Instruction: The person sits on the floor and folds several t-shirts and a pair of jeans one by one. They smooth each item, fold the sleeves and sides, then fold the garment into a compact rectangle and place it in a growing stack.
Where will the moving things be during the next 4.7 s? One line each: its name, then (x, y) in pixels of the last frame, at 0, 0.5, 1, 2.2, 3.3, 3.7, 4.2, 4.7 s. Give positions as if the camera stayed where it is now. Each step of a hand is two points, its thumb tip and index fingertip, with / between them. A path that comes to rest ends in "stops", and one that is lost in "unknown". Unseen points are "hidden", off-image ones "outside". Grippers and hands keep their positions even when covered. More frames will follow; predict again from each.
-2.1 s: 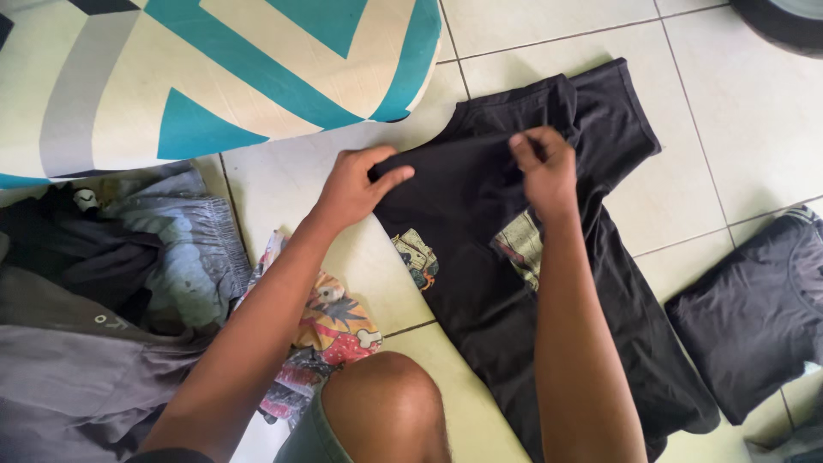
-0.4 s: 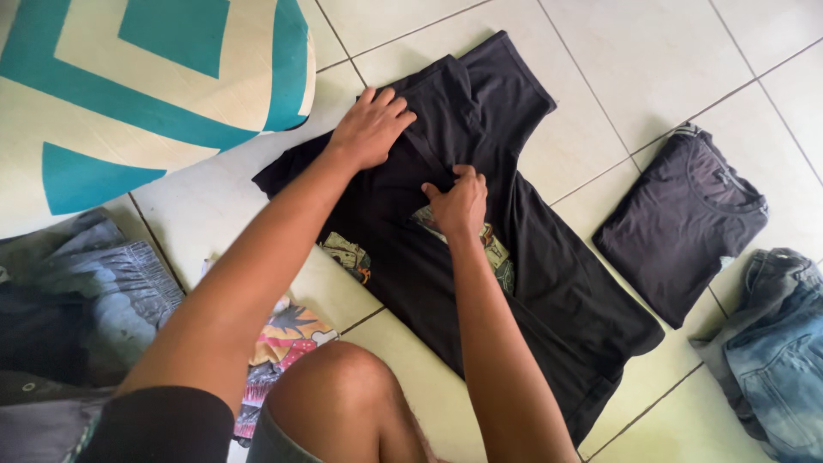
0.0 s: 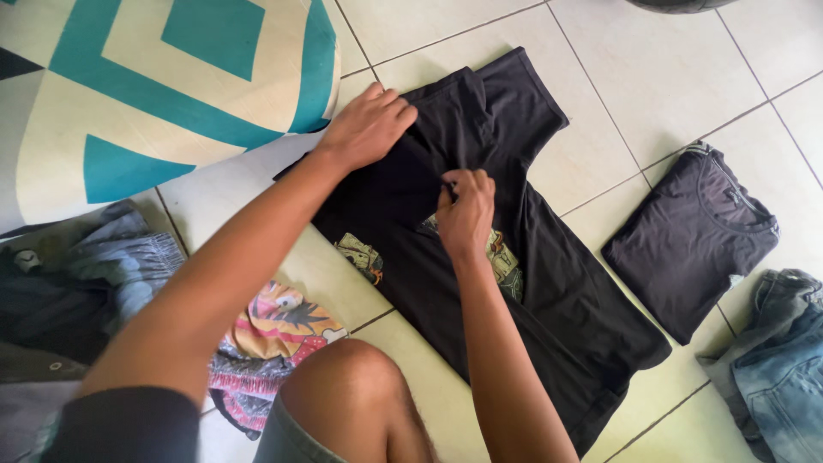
black t-shirt with graphic print: (476, 244) (489, 260) (487, 252) (485, 239) (458, 294) (450, 285) (449, 284) (456, 277)
left hand: (400, 122)/(404, 118) (339, 210)/(353, 179) (511, 111)/(507, 110) (540, 105)/(558, 91) (328, 245)/(360, 227) (429, 197)/(425, 163) (438, 192)/(428, 141) (437, 185)/(424, 135)
right hand: (444, 193)/(446, 179) (407, 248)/(410, 240) (536, 177)/(544, 173) (621, 259)/(632, 244) (544, 369)/(549, 339) (582, 381)/(587, 356) (601, 419)/(611, 405) (441, 243)/(471, 212)

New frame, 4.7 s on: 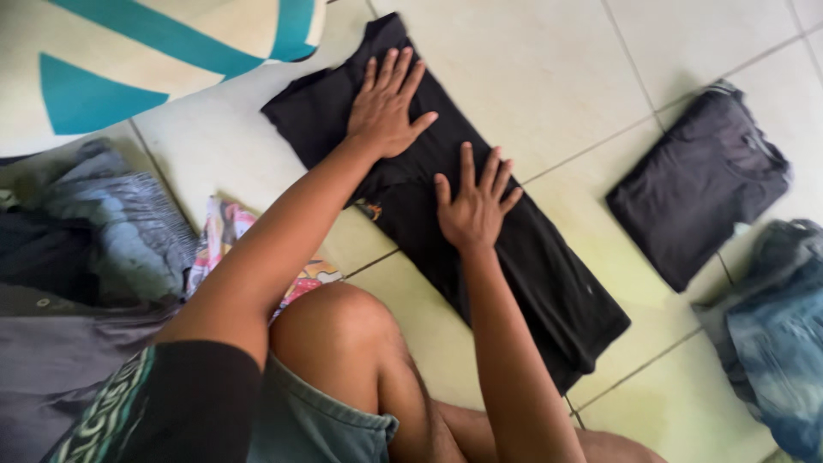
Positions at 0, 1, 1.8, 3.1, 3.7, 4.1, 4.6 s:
black t-shirt with graphic print: (450, 212) (488, 231) (517, 280) (416, 150) (483, 222) (653, 270) outside
left hand: (432, 116)/(419, 60) (593, 406)/(598, 346) (613, 362)/(640, 313) (420, 112)/(434, 74) (544, 180)/(557, 188) (676, 184)/(702, 181) outside
right hand: (436, 175)/(467, 143) (606, 314)/(636, 295) (704, 299)/(710, 279) (472, 168)/(512, 156) (534, 267)/(545, 261) (750, 286)/(749, 263) outside

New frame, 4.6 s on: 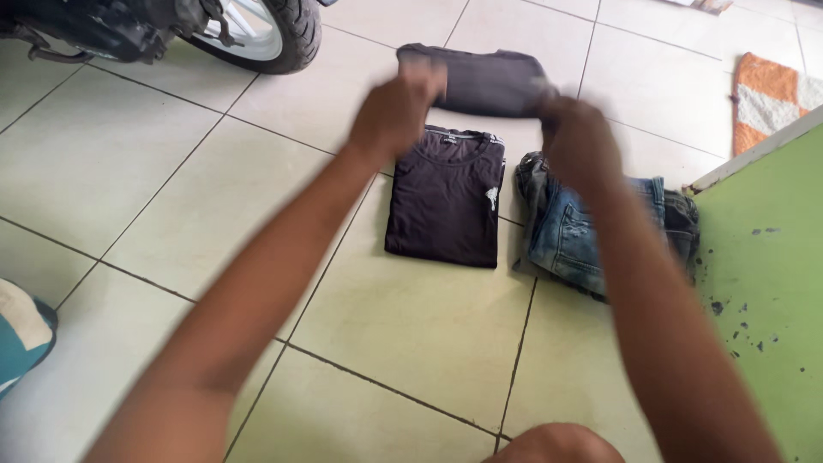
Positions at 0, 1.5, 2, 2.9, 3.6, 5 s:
black t-shirt with graphic print: (476, 84) (337, 285) stops
gray-brown t-shirt: hidden outside outside outside outside (250, 374)
left hand: (411, 95)/(429, 88) outside outside outside outside (205, 271)/(211, 253)
right hand: (549, 117)/(533, 112) outside outside outside outside (288, 250)/(294, 230)

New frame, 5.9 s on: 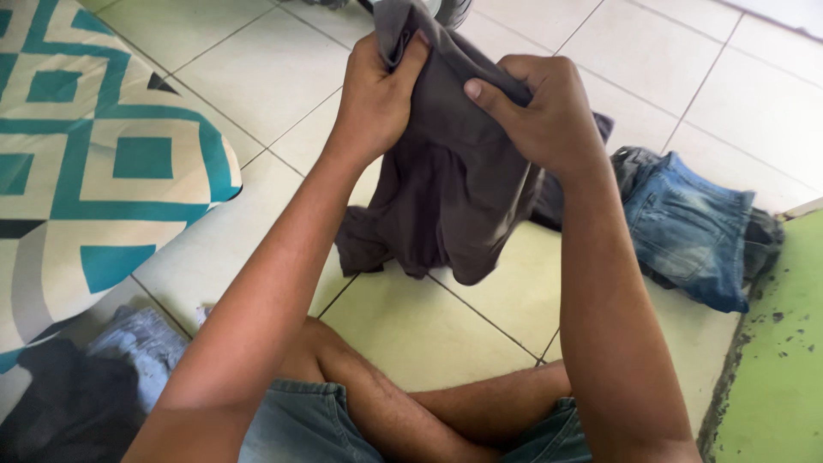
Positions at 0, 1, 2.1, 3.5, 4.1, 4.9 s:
gray-brown t-shirt: (444, 167) (429, 165) (408, 214) (418, 197) (413, 217) (448, 226)
left hand: (423, 38)/(425, 59) outside (422, 209)/(415, 115) (287, 106)/(273, 102) (408, 336)/(432, 314) (332, 208)/(293, 185)
right hand: (469, 91)/(498, 110) (474, 215)/(492, 185) (433, 125)/(441, 126) unknown

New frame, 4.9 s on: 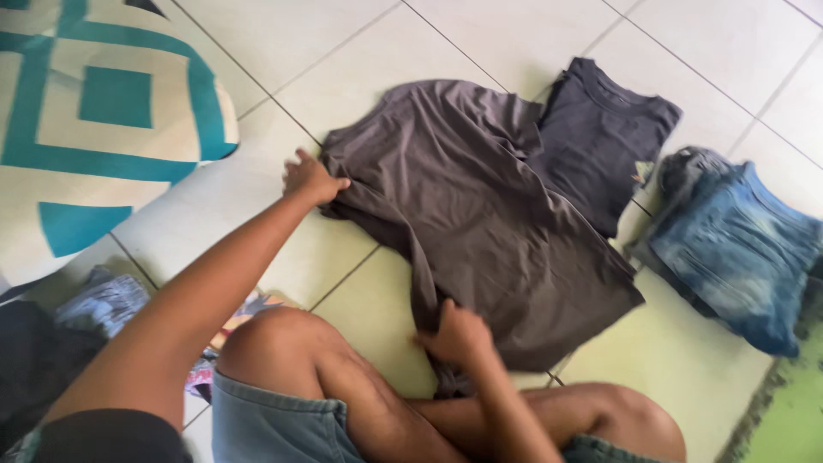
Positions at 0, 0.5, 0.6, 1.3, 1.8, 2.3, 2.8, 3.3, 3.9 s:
gray-brown t-shirt: (476, 225) (410, 232) (394, 238) (393, 206) (407, 216) (417, 206) (411, 214) (412, 223) (406, 228)
left hand: (348, 183)/(306, 150) (259, 205)/(229, 199) (254, 210)/(219, 197) (398, 90)/(390, 62) (444, 101)/(426, 73) (446, 58)/(422, 40) (276, 216)/(241, 188) (225, 260)/(205, 256) (228, 295)/(218, 303)
right hand: (420, 332)/(453, 316) (421, 344)/(414, 319) (413, 320)/(413, 311) (487, 131)/(490, 117) (559, 209)/(569, 212) (597, 151)/(616, 145) (404, 331)/(419, 324) (342, 320)/(346, 309) (413, 369)/(421, 333)

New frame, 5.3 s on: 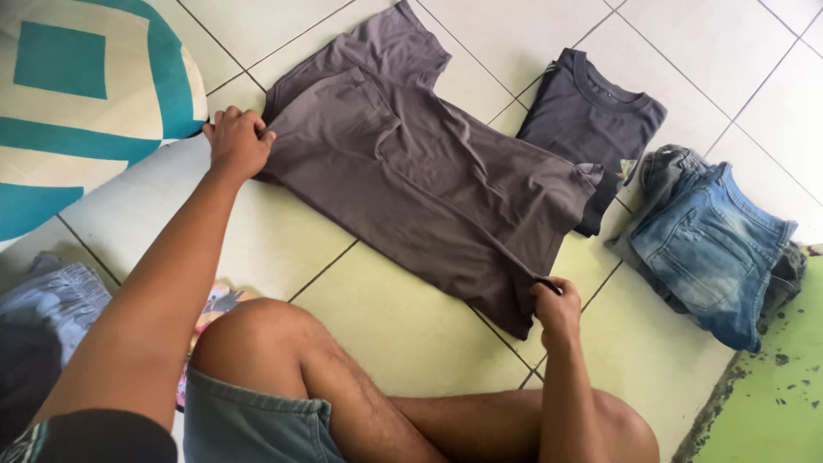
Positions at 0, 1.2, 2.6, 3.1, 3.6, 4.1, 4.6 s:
gray-brown t-shirt: (424, 180) (387, 170) (409, 202) (420, 200) (413, 203) (417, 209) (397, 243)
left hand: (273, 134)/(260, 129) (232, 138)/(223, 141) (307, 227)/(269, 168) (355, 140)/(351, 119) (428, 65)/(446, 52) (348, 50)/(367, 45) (266, 220)/(280, 197)
right hand: (533, 284)/(543, 280) (506, 323)/(500, 317) (473, 298)/(526, 294) (511, 241)/(540, 236) (567, 202)/(573, 175) (585, 218)/(593, 208) (543, 299)/(538, 284)

